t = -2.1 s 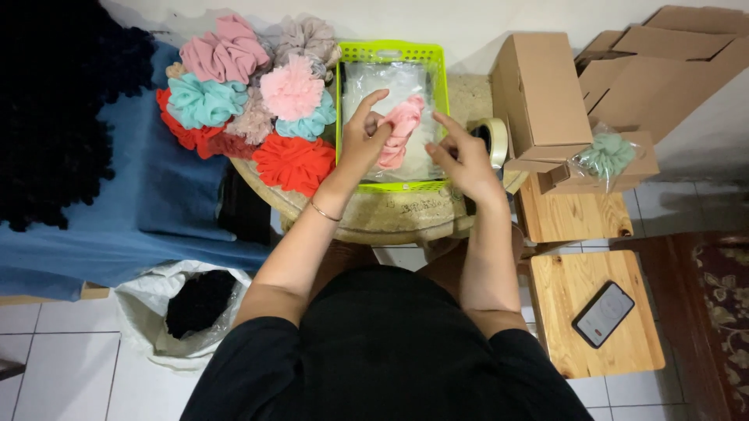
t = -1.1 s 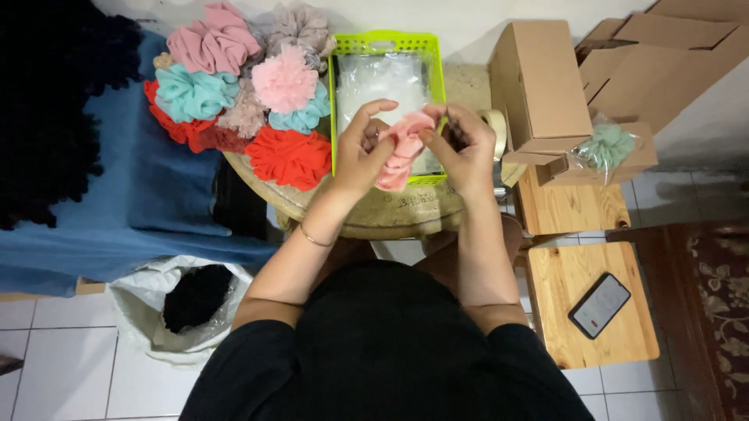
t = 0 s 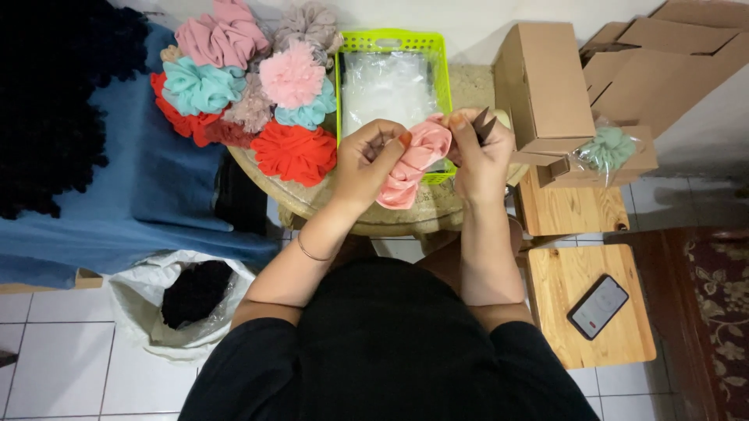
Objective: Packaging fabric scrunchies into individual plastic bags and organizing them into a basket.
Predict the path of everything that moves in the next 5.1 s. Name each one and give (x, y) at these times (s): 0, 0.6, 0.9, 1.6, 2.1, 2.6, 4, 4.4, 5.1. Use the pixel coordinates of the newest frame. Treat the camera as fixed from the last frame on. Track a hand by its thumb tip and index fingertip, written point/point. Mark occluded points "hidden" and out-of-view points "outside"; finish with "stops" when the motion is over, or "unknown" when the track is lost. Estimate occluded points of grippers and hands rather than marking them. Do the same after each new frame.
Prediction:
pink satin scrunchie: (414, 161) (402, 136) (404, 90) (409, 84) (411, 90) (401, 91) (400, 83) (401, 79) (397, 75)
black thread snips: (483, 125) (455, 111) (455, 80) (434, 97) (440, 96) (436, 104) (428, 110) stops
left hand: (403, 141)/(408, 141) (396, 105)/(403, 104) (404, 93)/(403, 68) (408, 103)/(415, 75) (411, 111)/(413, 66) (400, 96)/(397, 55) (391, 81)/(389, 45) (402, 102)/(399, 51) (399, 102)/(398, 49)
right hand: (461, 113)/(450, 125) (425, 99)/(428, 97) (433, 70)/(429, 75) (412, 99)/(416, 82) (417, 94)/(424, 85) (413, 104)/(410, 90) (407, 105)/(401, 95) (417, 97)/(406, 89) (408, 103)/(402, 94)

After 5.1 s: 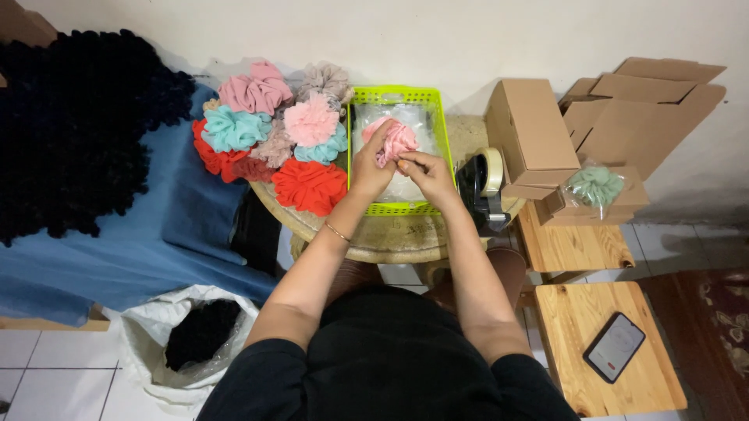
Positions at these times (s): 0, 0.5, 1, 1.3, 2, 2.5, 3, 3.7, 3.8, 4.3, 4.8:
black thread snips: (419, 166) (428, 162) (422, 168) (421, 164) (423, 166) (429, 165) (440, 158) (432, 163) (431, 164) stops
right hand: (402, 163)/(397, 156) (412, 156)/(408, 140) (407, 163)/(398, 157) (410, 158)/(401, 152) (406, 161)/(401, 149) (417, 160)/(410, 149) (431, 149)/(423, 138) (417, 155)/(411, 147) (416, 156)/(410, 149) (415, 160)/(408, 154) (408, 161)/(403, 154)

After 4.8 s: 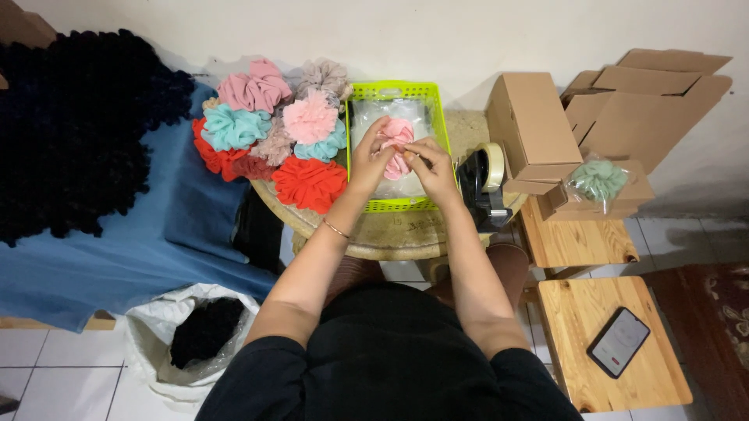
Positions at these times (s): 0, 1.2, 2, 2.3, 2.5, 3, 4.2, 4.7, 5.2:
right hand: (406, 155)/(401, 148) (411, 151)/(407, 137) (413, 149)/(408, 137) (401, 157)/(397, 146) (405, 156)/(400, 145) (419, 148)/(414, 139) (407, 153)/(403, 145) stops

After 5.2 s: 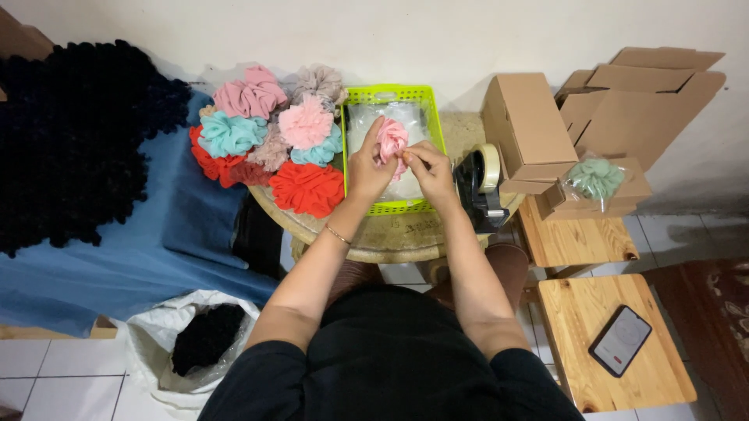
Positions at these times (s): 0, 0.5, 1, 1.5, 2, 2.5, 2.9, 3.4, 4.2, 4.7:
left hand: (395, 159)/(383, 118) (399, 164)/(393, 122) (398, 164)/(388, 117) (388, 145)/(377, 119) (395, 163)/(386, 121) (399, 164)/(394, 123) (396, 165)/(390, 121) (388, 148)/(375, 114) (395, 163)/(387, 121) (392, 155)/(379, 121)
right hand: (404, 154)/(397, 150) (402, 151)/(398, 143) (415, 148)/(413, 130) (392, 167)/(388, 158) (401, 155)/(398, 146) (397, 157)/(395, 148) (411, 147)/(409, 130) (396, 161)/(394, 155) stops

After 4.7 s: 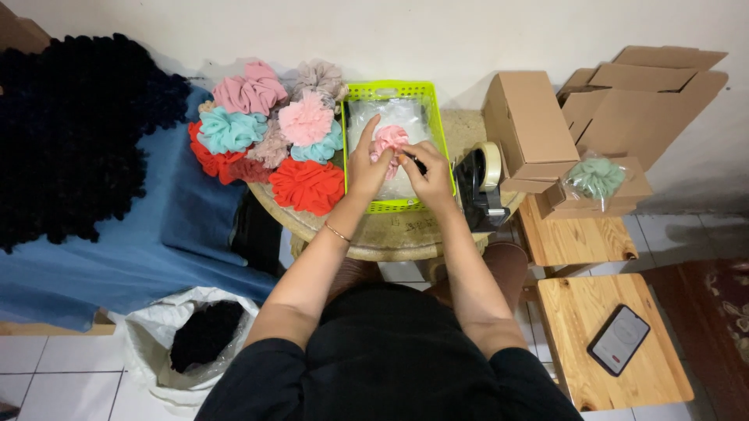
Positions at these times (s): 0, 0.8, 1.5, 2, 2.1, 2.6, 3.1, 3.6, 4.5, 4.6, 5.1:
left hand: (392, 153)/(380, 118) (390, 155)/(381, 116) (395, 155)/(379, 115) (385, 148)/(381, 119) (384, 145)/(383, 118) (392, 169)/(380, 121) (391, 160)/(376, 116) (395, 164)/(378, 111) (391, 155)/(373, 113) (390, 157)/(371, 114) (394, 164)/(381, 114)

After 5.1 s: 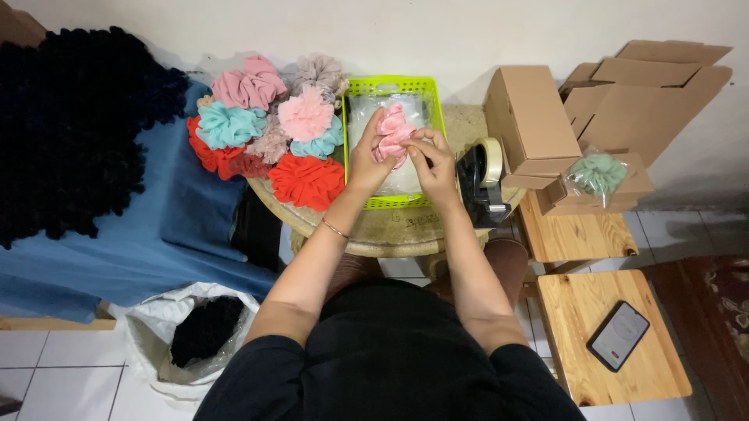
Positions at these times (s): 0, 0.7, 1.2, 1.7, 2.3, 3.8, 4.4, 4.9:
pink satin scrunchie: (393, 134) (389, 141) (389, 141) (389, 142) (391, 140) (394, 150) (394, 148) (401, 145)
black thread snips: (426, 158) (431, 141) (423, 155) (417, 154) (433, 138) (425, 157) (434, 165) (428, 164)
right hand: (411, 148)/(401, 144) (429, 140)/(418, 128) (426, 150)/(421, 123) (420, 152)/(419, 126) (425, 147)/(428, 122) (414, 154)/(409, 142) (420, 163)/(412, 154) (416, 164)/(410, 154)

